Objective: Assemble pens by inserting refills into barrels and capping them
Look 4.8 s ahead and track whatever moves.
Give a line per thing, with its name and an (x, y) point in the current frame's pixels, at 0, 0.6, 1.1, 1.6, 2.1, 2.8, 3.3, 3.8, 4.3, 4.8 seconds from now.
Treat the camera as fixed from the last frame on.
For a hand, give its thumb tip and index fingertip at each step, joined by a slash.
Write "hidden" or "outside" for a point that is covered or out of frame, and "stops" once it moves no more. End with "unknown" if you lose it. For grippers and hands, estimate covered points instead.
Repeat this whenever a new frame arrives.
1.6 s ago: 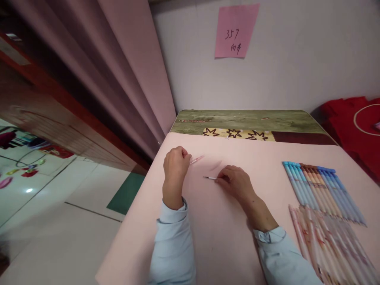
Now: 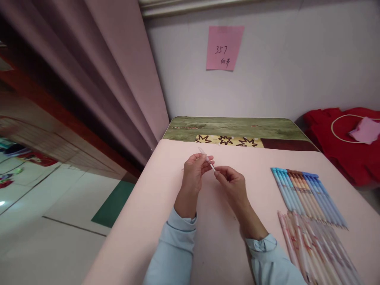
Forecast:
translucent pen front barrel: (205, 155) (212, 166) (227, 159) (223, 161) (223, 163) (217, 166) stops
translucent pink pen rear barrel: (183, 169) (183, 169) (183, 169) (191, 165) (202, 159) (199, 155) (203, 154) stops
left hand: (207, 154)/(205, 157) (216, 162)/(213, 166) (193, 156)/(189, 157) (190, 169)/(190, 169) (200, 159)/(201, 160) (203, 152)/(200, 154) (210, 154)/(209, 156) stops
right hand: (215, 173)/(216, 171) (223, 169)/(221, 162) (226, 164)/(226, 163) (226, 167)/(224, 165) (229, 167)/(225, 167) (222, 169)/(222, 166) (225, 166)/(224, 168) (223, 166)/(220, 172) stops

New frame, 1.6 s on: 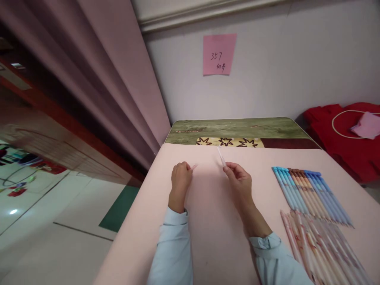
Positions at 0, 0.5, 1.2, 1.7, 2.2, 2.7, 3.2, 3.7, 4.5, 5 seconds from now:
translucent pen front barrel: (223, 162) (223, 164) (218, 167) (219, 164) (217, 166) (219, 167) (218, 166) (217, 166) stops
translucent pink pen rear barrel: (193, 167) (203, 161) (200, 157) (204, 156) (202, 156) (203, 156) (204, 155) (203, 155) (208, 153) (209, 153)
left hand: (192, 171)/(192, 171) (201, 161)/(202, 162) (203, 154)/(200, 156) (211, 156)/(210, 157) (210, 155)/(207, 158) (211, 155)/(208, 158) (211, 156)/(209, 159) (211, 155)/(209, 159) (218, 159)/(213, 160) (217, 159)/(214, 160)
right hand: (226, 168)/(225, 166) (230, 168)/(226, 168) (223, 170)/(223, 167) (225, 167)/(224, 169) (224, 167)/(221, 173) (225, 166)/(220, 175) (224, 167)/(219, 173) (219, 169)/(221, 170) (217, 171)/(218, 173) (217, 170)/(213, 174)

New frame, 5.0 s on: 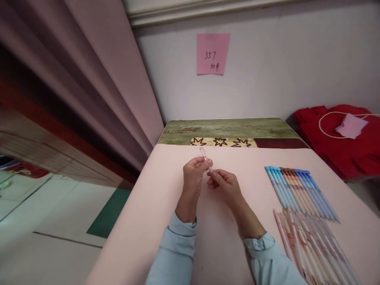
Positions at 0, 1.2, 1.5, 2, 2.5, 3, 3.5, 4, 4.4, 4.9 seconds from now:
translucent pen front barrel: (210, 168) (287, 280) hidden hidden hidden hidden hidden hidden hidden hidden
translucent pink pen rear barrel: (204, 154) (283, 232) hidden hidden hidden hidden hidden hidden hidden hidden
bunch of pink patterned pens: (313, 247) (313, 247) (313, 247) (314, 248) (313, 258) outside outside (309, 255) (275, 248) (227, 231)
left hand: (212, 161)/(208, 162) (303, 258)/(278, 221) (288, 231)/(266, 209) (284, 233)/(269, 218) (293, 253)/(288, 245) (285, 244)/(265, 190) (251, 230)/(240, 180) (285, 255)/(272, 244) (283, 259)/(289, 259) (239, 242)/(235, 234)
right hand: (212, 172)/(208, 176) outside outside (348, 243)/(347, 251) (303, 246)/(328, 246) (314, 253)/(351, 213) (331, 256)/outside (328, 239)/(337, 253) (276, 268)/(291, 250) (242, 243)/(238, 222)

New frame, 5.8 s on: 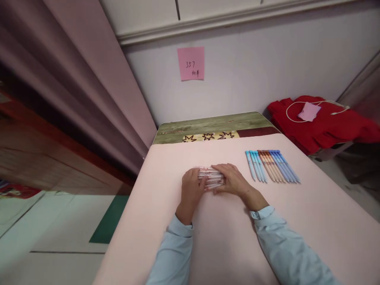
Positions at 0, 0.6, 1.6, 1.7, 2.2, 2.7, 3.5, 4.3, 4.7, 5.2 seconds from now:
bunch of pink patterned pens: (211, 178) (207, 187) stops
pink patterned pen: hidden (206, 171) (204, 162) (204, 163) (204, 160) stops
left hand: (206, 177)/(204, 172) (202, 174)/(202, 171) (199, 164)/(199, 165) (199, 164)/(199, 165) (196, 161)/(197, 164) (197, 161)/(197, 163) (195, 161)/(194, 159) (193, 162)/(193, 162) (193, 162)/(193, 160) (197, 172)/(197, 171)
right hand: (215, 193)/(213, 167) (215, 173)/(212, 171) (211, 161)/(212, 169) (211, 161)/(212, 170) (209, 165)/(209, 155) (212, 161)/(214, 155) (213, 162)/(214, 160) (215, 162)/(216, 159) (215, 161)/(214, 158) (219, 173)/(220, 171)

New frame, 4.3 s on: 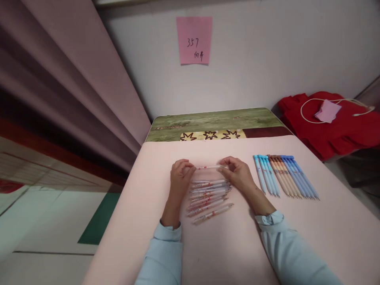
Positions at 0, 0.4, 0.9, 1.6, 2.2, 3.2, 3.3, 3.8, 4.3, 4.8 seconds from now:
left hand: (193, 168)/(193, 169) (193, 168)/(192, 166) (197, 182)/(198, 179) (201, 171)/(201, 171) (197, 168)/(197, 174) (197, 170)/(197, 174) (197, 170)/(197, 174) (194, 171)/(196, 173) (197, 182)/(197, 179) (196, 174)/(196, 174)
right hand: (219, 169)/(220, 165) (219, 168)/(217, 164) (224, 184)/(224, 180) (220, 164)/(223, 178) (220, 166)/(222, 172) (219, 166)/(222, 175) (219, 167)/(223, 176) (220, 172)/(221, 169) (221, 177)/(223, 178) (219, 172)/(221, 177)

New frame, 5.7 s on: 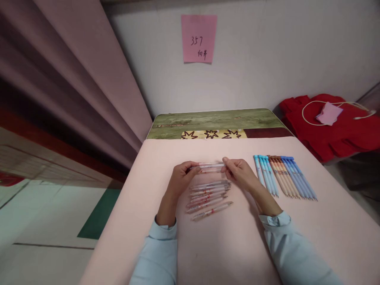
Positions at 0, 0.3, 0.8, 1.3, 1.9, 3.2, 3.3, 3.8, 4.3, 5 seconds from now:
pale translucent patterned pen: (211, 165) (210, 166) (208, 169) (210, 171) (209, 174) hidden hidden hidden hidden hidden
left hand: (199, 168)/(201, 168) (199, 170)/(200, 169) (200, 172)/(201, 172) (199, 173)/(200, 173) (197, 177)/(197, 173) (206, 179)/(206, 172) (206, 175)/(206, 170) (208, 170)/(207, 168) (203, 167)/(204, 172) (201, 169)/(200, 174)
right hand: (223, 160)/(222, 171) (220, 164)/(221, 170) (220, 170)/(222, 173) (220, 169)/(227, 180) (225, 175)/(228, 171) (224, 173)/(224, 175) (223, 169)/(222, 171) (222, 163)/(223, 175) (222, 171)/(220, 157) (220, 171)/(223, 171)

